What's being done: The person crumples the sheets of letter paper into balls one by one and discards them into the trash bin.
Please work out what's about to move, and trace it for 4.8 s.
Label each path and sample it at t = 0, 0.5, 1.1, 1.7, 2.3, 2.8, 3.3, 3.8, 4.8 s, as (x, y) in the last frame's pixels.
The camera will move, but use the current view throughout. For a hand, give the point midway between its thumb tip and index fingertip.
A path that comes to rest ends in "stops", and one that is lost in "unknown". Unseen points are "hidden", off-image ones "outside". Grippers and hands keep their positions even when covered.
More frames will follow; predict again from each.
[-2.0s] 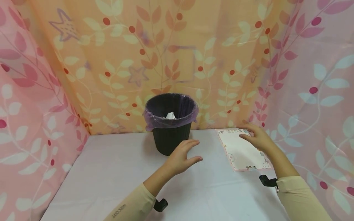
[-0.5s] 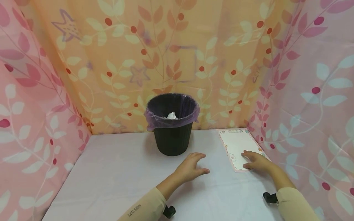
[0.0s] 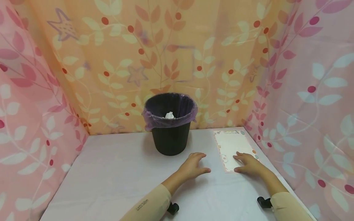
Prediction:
white letter paper with pink decorated border: (236, 150) (229, 153) (224, 156) (219, 161) (212, 169) (209, 174) stops
left hand: (208, 164) (213, 166) (212, 169) (205, 173) (196, 182) (191, 190) stops
right hand: (234, 164) (226, 169) (220, 173) (227, 156) (225, 150) (221, 154) (220, 156) (220, 154) (226, 160)

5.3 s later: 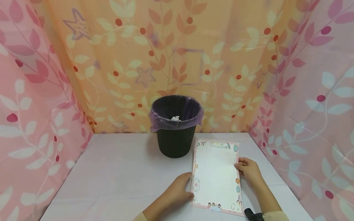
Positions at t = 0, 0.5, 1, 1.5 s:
white letter paper with pink decorated border: (216, 176) (218, 172) (216, 168) (205, 163)
left hand: (192, 186) (191, 177) (191, 175) (181, 167)
right hand: (235, 163) (239, 159) (240, 156) (230, 151)

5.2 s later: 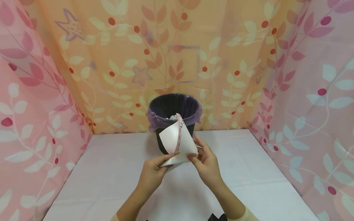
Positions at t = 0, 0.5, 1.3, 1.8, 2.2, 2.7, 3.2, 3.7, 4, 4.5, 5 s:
white letter paper with pink decorated border: (179, 144) (173, 152) (178, 153) (180, 157) (188, 145) (179, 150) (169, 155) (161, 154) (170, 158) (178, 156) (178, 155)
left hand: (173, 162) (169, 164) (173, 164) (179, 165) (164, 150) (171, 158) (171, 158) (161, 151) (170, 158) (179, 164) (175, 159)
right hand: (189, 148) (183, 161) (185, 157) (183, 160) (198, 153) (191, 152) (175, 163) (174, 168) (176, 172) (183, 158) (182, 158)

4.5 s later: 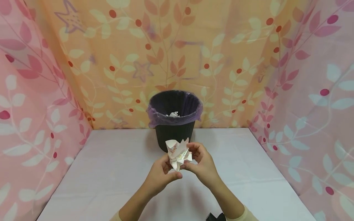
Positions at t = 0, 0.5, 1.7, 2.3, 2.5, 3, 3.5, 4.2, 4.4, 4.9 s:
white letter paper with pink decorated border: (178, 153) (178, 153) (174, 154) (170, 158) (172, 158) (173, 161) (178, 163) (180, 165) (181, 162) (180, 157)
left hand: (180, 162) (175, 157) (176, 158) (166, 153) (167, 153) (173, 157) (177, 165) stops
right hand: (183, 156) (182, 156) (182, 164) (175, 166) (175, 165) (178, 170) (183, 165) (183, 168) (185, 161) (185, 155)

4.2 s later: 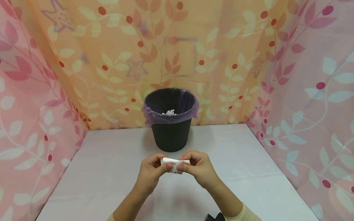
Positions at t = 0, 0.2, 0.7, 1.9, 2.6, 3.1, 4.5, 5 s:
white letter paper with pink decorated border: (175, 165) (177, 161) (175, 157) (176, 156) (175, 156) (178, 152) (181, 147) (185, 143)
left hand: (171, 165) (173, 163) (170, 164) (171, 159) (170, 159) (158, 146) (149, 105) (153, 104)
right hand: (178, 168) (181, 160) (180, 154) (178, 159) (178, 159) (181, 154) (185, 149) (190, 144)

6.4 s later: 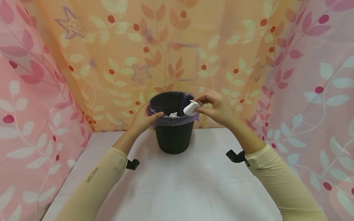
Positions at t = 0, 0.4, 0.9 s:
white letter paper with pink decorated border: (191, 108) (188, 94) (178, 85)
right hand: (195, 107) (190, 91) (179, 82)

